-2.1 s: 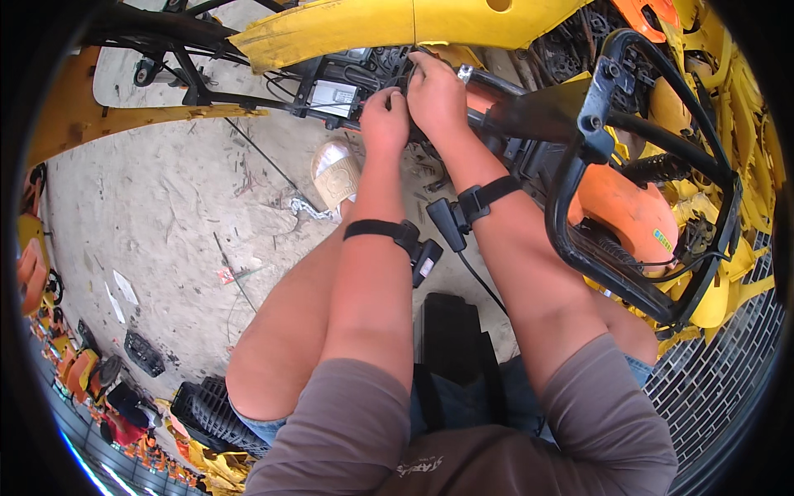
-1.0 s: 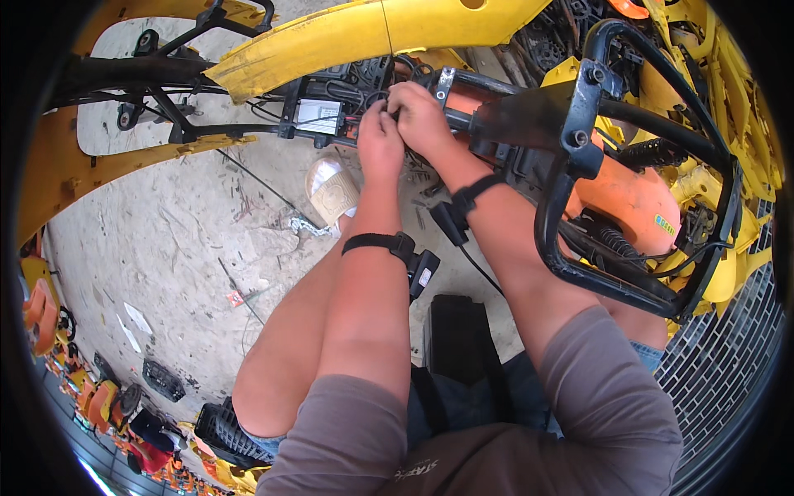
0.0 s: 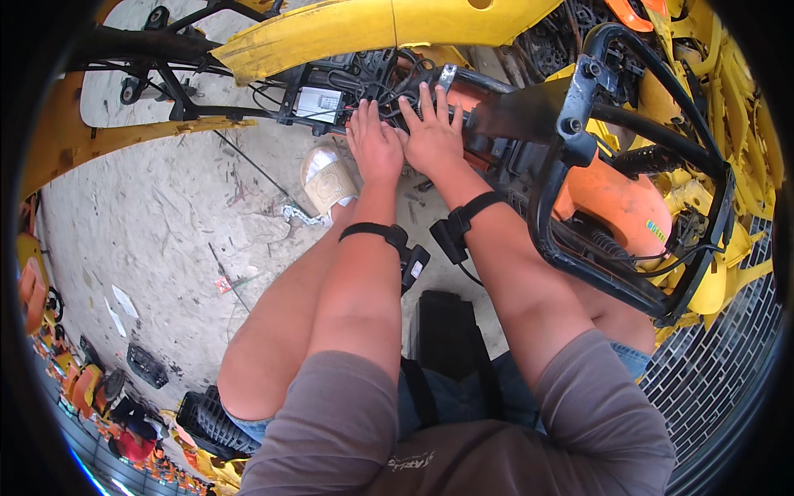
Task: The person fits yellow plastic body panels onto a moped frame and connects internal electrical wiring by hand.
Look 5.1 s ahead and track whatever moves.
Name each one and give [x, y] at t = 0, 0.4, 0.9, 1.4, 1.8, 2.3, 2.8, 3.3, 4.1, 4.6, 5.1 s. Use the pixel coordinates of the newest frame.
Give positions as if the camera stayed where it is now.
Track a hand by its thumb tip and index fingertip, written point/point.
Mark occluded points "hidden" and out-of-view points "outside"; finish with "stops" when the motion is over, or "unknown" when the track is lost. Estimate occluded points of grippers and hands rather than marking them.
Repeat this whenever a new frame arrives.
thin black cable: hidden hidden hidden hidden [401, 171] [416, 221] [222, 146] [154, 254] [176, 218] [143, 192] [226, 82]
left hand: [386, 123]/[377, 102] [350, 117]/[341, 110] [387, 127]/[391, 132] [386, 123]/[367, 132] [383, 118]/[378, 133] [357, 115]/[369, 136] [172, 130]/[190, 139] [106, 302]/[123, 278] [132, 252]/[143, 232] [63, 301]/[63, 309] [285, 115]/[288, 117]
right hand: [398, 129]/[405, 97] [415, 171]/[417, 142] [450, 226]/[450, 208] [413, 186]/[423, 160] [417, 216]/[424, 230] [508, 339]/[501, 315] [526, 387]/[526, 359] [589, 256]/[613, 247] [581, 265]/[599, 263] [588, 271]/[603, 269] [588, 275]/[601, 271]

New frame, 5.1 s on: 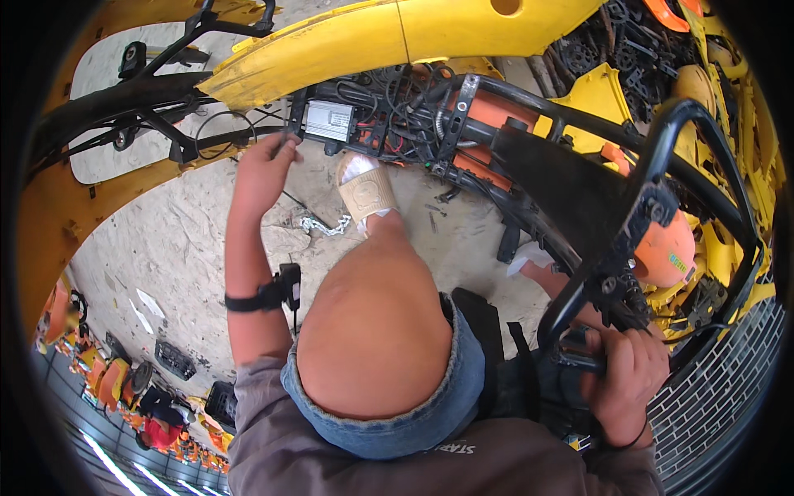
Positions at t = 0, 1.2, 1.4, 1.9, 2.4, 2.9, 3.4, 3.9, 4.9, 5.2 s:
thin black cable: [223, 114] [195, 198] [218, 202] [298, 232] [174, 216] [71, 301] hidden [96, 128] [166, 158] [164, 146]
left hand: [292, 143]/[296, 143] [266, 128]/[260, 120] [279, 136]/[273, 145] [298, 175]/[299, 186] [162, 254]/[181, 234] unknown
right hand: [596, 339]/[609, 337] [597, 339]/[611, 334] [599, 337]/[611, 332] [605, 340]/[610, 333] [582, 304]/[600, 313] [585, 280]/[606, 284] [585, 277]/[597, 278] [587, 278]/[601, 282] [583, 283]/[600, 292] [582, 282]/[599, 291]

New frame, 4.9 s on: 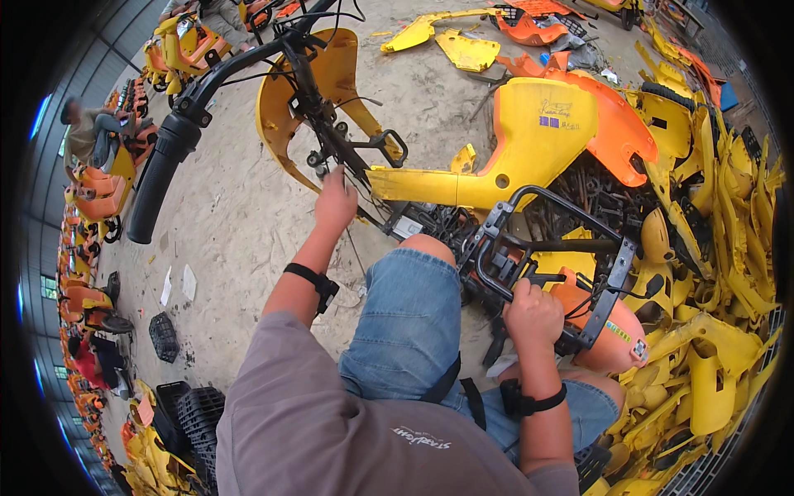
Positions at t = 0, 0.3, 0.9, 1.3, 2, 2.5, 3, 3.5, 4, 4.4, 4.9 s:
yellow body shell with orange inset: [538, 134] [538, 134] [538, 134] [538, 134] [538, 134] [538, 134] [538, 134] [538, 134] [530, 140] [532, 129] [532, 80]
thin black cable: [347, 184] [340, 181] [335, 168] [333, 169] [334, 181] [334, 181] hidden hidden hidden hidden hidden
left hand: [348, 187]/[342, 167] [334, 155]/[323, 153] [324, 134]/[316, 145] [323, 139]/[314, 150] [318, 172]/[314, 166] [283, 212]/[289, 200] [379, 216]/[380, 208] [483, 135]/[483, 128] [489, 183]/[476, 167] [492, 165]/[485, 152] [472, 101]/[474, 84]
right hand: [517, 300]/[524, 297] [517, 300]/[524, 298] [519, 304]/[524, 302] [518, 301]/[524, 301] [519, 300]/[522, 301] [516, 293]/[522, 294] [521, 293]/[520, 298] [511, 303]/[512, 308] [507, 308]/[511, 310] [505, 307]/[508, 310] [501, 304]/[505, 310]

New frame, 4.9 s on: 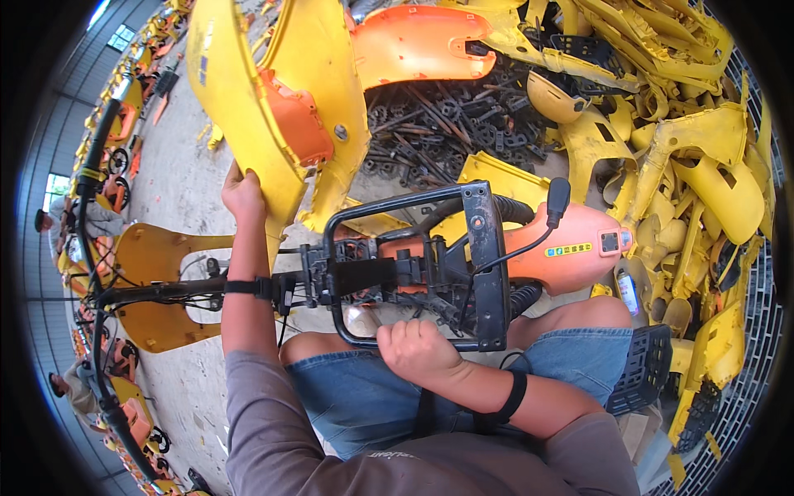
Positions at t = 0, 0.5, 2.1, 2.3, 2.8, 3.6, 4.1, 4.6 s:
yellow body shell with orange inset: [275, 99] [180, 105] hidden hidden hidden hidden hidden hidden
left hand: [251, 168]/[244, 151] [192, 216]/[169, 199] unknown
right hand: [399, 338]/[404, 341] [390, 350]/[388, 343] [438, 363]/[445, 336] [379, 413]/[395, 351] outside unknown

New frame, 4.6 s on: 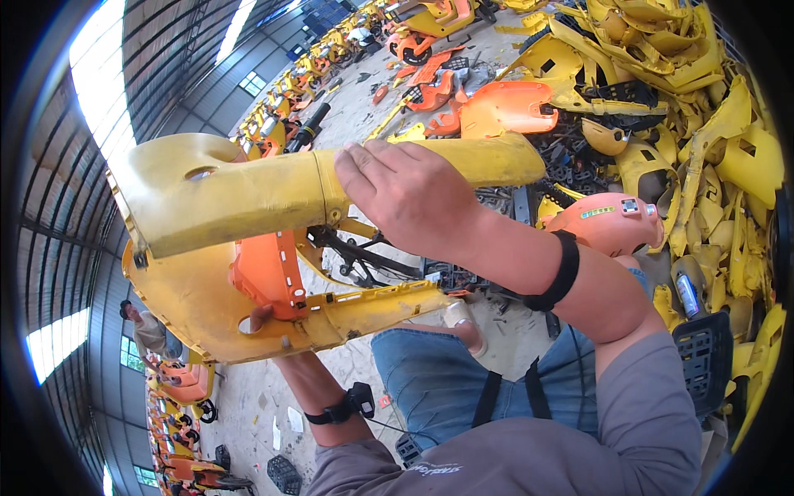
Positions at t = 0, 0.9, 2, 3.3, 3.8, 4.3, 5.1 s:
yellow body shell with orange inset: [236, 236] [268, 200] [349, 185] [418, 171] [431, 171] [432, 181] [466, 193]
left hand: [260, 306]/[265, 274] [309, 247]/[286, 245] [387, 225]/[359, 223] [428, 223]/[399, 203] [427, 230]/[402, 202] [424, 234]/[401, 207] [453, 252]/[429, 232]
right hand: [366, 186]/[352, 157] [477, 167]/[481, 132] [463, 168]/[477, 146] [486, 161]/[491, 158] [519, 148]/[522, 147] [523, 207]/[538, 170] [521, 169]/[526, 158]

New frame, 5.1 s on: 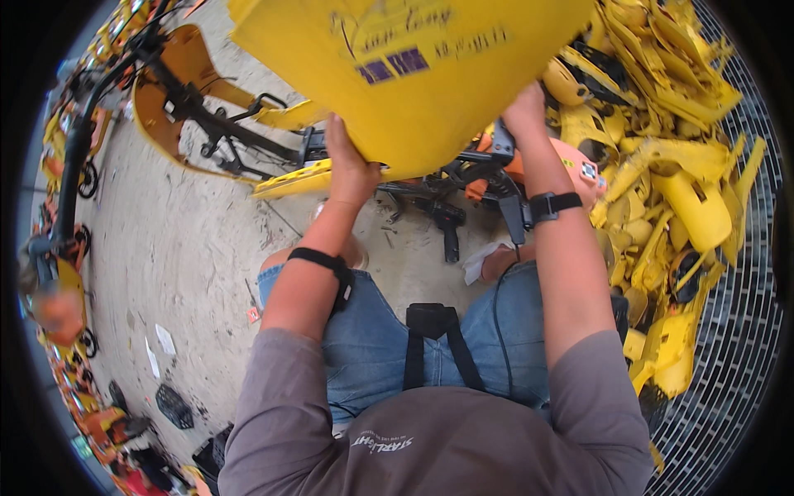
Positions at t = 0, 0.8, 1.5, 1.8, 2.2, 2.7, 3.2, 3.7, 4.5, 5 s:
yellow body shell with orange inset: [416, 74] [428, 57] [406, 47] [398, 46] [413, 79] [421, 81] [413, 85] [398, 90] [398, 95] [405, 98]
left hand: [368, 148]/[345, 114] [340, 132]/[311, 94] [329, 123]/[370, 112] [333, 124]/[363, 110] [311, 121]/[335, 105] [314, 117]/[333, 111] [299, 105]/[306, 105] [305, 103]/[306, 105] [300, 92]/[302, 97] [306, 80]/[304, 86]
right hand: [500, 75]/[506, 66] [543, 118]/[544, 92] [452, 130]/[450, 97] [454, 116]/[452, 81] [457, 149]/[456, 123] [470, 132]/[473, 108] [458, 134]/[457, 120] [506, 108]/[518, 90] [527, 87]/[501, 72] [557, 100]/[575, 83]

